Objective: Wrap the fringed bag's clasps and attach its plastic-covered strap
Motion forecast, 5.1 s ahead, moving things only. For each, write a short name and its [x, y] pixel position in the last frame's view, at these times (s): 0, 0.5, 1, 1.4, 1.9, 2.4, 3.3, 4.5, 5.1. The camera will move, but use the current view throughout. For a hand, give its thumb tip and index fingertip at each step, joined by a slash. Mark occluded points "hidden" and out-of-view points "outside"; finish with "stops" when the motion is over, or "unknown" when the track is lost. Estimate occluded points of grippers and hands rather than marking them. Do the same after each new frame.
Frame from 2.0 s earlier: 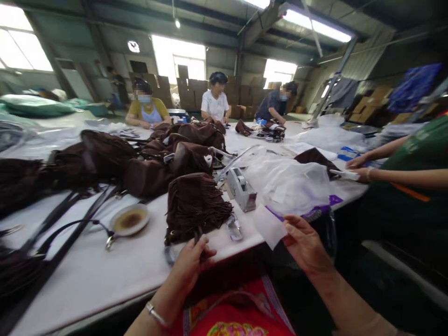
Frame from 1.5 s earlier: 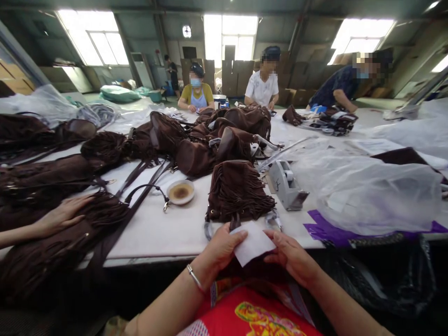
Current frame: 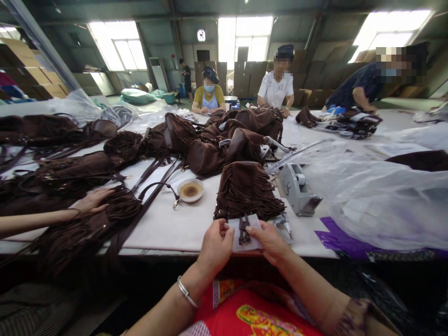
left hand: [233, 228]/[230, 223] [241, 231]/[243, 236] [241, 226]/[244, 234] [247, 225]/[250, 234] [244, 227]/[245, 235] unknown
right hand: [246, 228]/[245, 225] [245, 231]/[244, 231] [247, 224]/[246, 229] [249, 223]/[247, 233] [252, 234]/[246, 235] [247, 253]/[240, 237] unknown

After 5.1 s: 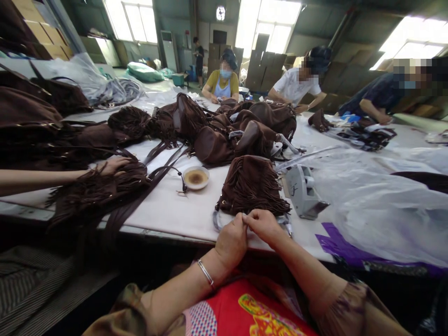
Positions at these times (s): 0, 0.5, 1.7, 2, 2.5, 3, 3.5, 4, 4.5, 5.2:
left hand: [244, 225]/[245, 220] [246, 221]/[248, 229] [249, 228]/[248, 236] [249, 229]/[251, 239] [251, 230]/[250, 238] [254, 231]/[248, 238] [254, 230]/[250, 237] [246, 234]/[248, 240] [240, 240]/[239, 220] [245, 234]/[250, 238]
right hand: [244, 217]/[248, 226] [246, 221]/[251, 223] [250, 226]/[246, 236] [248, 228]/[244, 237] [285, 218]/[280, 210] [321, 190]/[320, 196] [321, 211]/[321, 217] [255, 235]/[253, 246] [242, 228]/[250, 239] [248, 234]/[248, 235]

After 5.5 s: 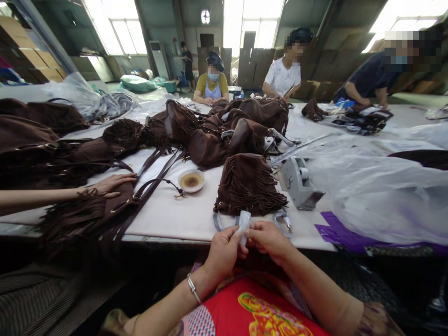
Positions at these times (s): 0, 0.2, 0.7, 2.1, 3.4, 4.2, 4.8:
brown fringed bag: [249, 184] [249, 184] [249, 184] [223, 180] [231, 176] stops
small white wrapping paper: [244, 225] [249, 225] [261, 221] [233, 213] [219, 213] stops
plastic-covered long strap: [217, 222] [217, 222] [217, 222] [229, 257] [247, 270] [229, 246] [226, 244]
left hand: [243, 231]/[246, 232] [244, 229]/[246, 232] [247, 234]/[246, 245] [218, 270]/[216, 271] [214, 245]/[224, 240] [194, 205]/[195, 209] [196, 203]/[196, 207]
right hand: [243, 231]/[249, 236] [245, 228]/[253, 237] [253, 230]/[253, 236] [244, 220]/[235, 210] [271, 300]/[262, 272] [251, 283]/[247, 293] [242, 273]/[249, 286]

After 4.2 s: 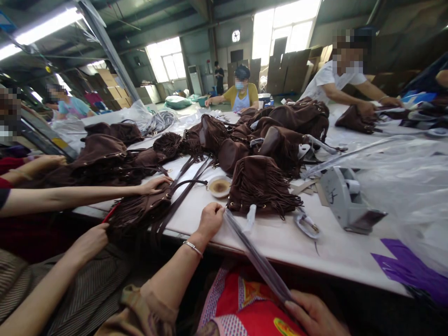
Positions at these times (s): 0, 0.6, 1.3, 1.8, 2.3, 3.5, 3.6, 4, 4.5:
plastic-covered long strap: [258, 257] [255, 254] [256, 247] [258, 259] [258, 257] [257, 259] [252, 249] [229, 220] [207, 203]
left hand: [223, 209]/[223, 214] [225, 207]/[224, 212] [227, 215]/[228, 217] [235, 228]/[236, 219] [229, 221]/[234, 222] [229, 241]/[223, 245] [210, 223]/[204, 227] [189, 197]/[185, 198] [234, 235]/[233, 237]
right hand: [282, 303]/[278, 313] [272, 288]/[280, 306] [285, 280]/[277, 273] [276, 283]/[276, 299] [279, 285]/[279, 301] [298, 290]/[302, 303] [311, 291]/[320, 306] [288, 258]/[296, 271] [275, 249]/[276, 253]

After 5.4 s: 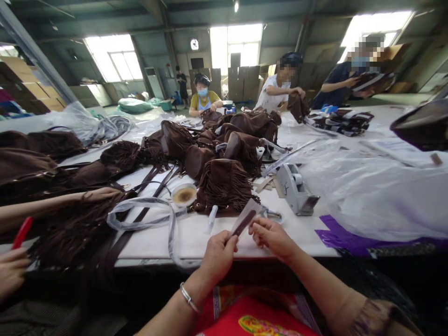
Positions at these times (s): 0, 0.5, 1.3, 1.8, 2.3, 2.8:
left hand: [235, 237]/[234, 250] [241, 236]/[246, 242] [217, 246]/[216, 249] [251, 248]/[250, 248] [242, 244]/[241, 246] [245, 243]/[244, 241]
right hand: [253, 222]/[253, 230] [239, 238]/[247, 253] [262, 227]/[265, 236] [260, 229]/[259, 232] [252, 238]/[251, 242] [246, 235]/[241, 237]

